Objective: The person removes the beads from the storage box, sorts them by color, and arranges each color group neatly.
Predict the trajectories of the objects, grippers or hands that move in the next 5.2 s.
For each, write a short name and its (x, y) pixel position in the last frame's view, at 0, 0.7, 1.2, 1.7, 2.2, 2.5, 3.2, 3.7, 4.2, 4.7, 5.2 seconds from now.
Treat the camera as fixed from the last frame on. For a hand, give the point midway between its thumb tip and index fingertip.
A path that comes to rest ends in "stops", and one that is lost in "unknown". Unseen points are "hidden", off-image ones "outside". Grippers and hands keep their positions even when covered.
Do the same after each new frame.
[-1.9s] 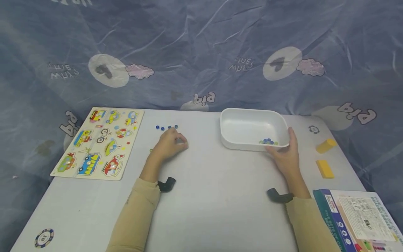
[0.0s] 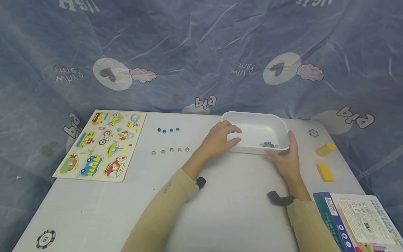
green glass bead: hidden hidden hidden hidden (270, 135) (269, 125) (209, 120) (196, 138) (196, 147) stops
left hand: (244, 136) (271, 140) (270, 143) (269, 144) (275, 137) (274, 126) (213, 122) (201, 139) (200, 147) stops

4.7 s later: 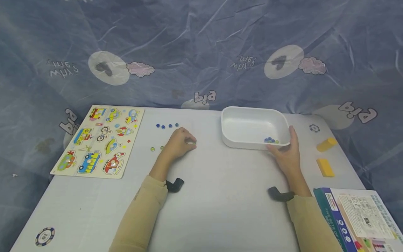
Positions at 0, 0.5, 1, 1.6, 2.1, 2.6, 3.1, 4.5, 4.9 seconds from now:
left hand: (200, 144) (200, 145) (200, 145) (201, 145) (205, 143) (244, 142) (269, 131) (273, 141) (272, 142)

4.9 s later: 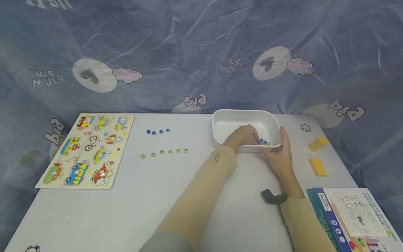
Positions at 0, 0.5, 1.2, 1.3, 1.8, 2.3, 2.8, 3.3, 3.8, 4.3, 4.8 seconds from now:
blue glass bead: hidden hidden hidden (261, 137) (259, 127) (201, 130) (171, 126) (175, 127) stops
left hand: (263, 143) (264, 142) (265, 142) (265, 139) (264, 128) (207, 131) (176, 126) (180, 128) (180, 129) (179, 129) (183, 121)

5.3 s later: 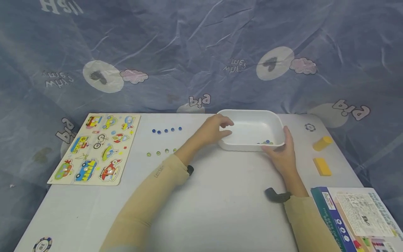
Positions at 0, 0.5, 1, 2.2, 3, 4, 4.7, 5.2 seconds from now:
blue glass bead: hidden hidden hidden hidden (255, 124) (189, 126) stops
left hand: (236, 129) (259, 138) (262, 142) (264, 144) (260, 125) (193, 127) stops

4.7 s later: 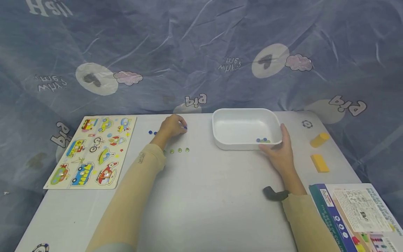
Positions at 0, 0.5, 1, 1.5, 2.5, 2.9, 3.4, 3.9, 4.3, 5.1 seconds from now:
left hand: (190, 128) (189, 128) (188, 129) (189, 130) (193, 121) (229, 123) (252, 134) (250, 141) (259, 142) (262, 146)

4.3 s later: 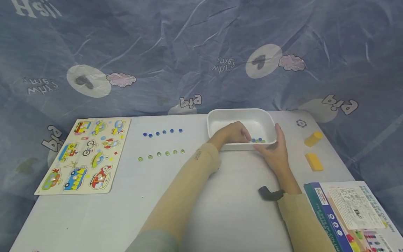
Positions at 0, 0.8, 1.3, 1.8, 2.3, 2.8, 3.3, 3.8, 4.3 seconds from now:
green glass bead: hidden hidden (255, 135) (248, 126) (196, 153) (141, 166) (137, 170) stops
left hand: (254, 142) (257, 146) (260, 138) (253, 127) (201, 153) (146, 167) (142, 171) stops

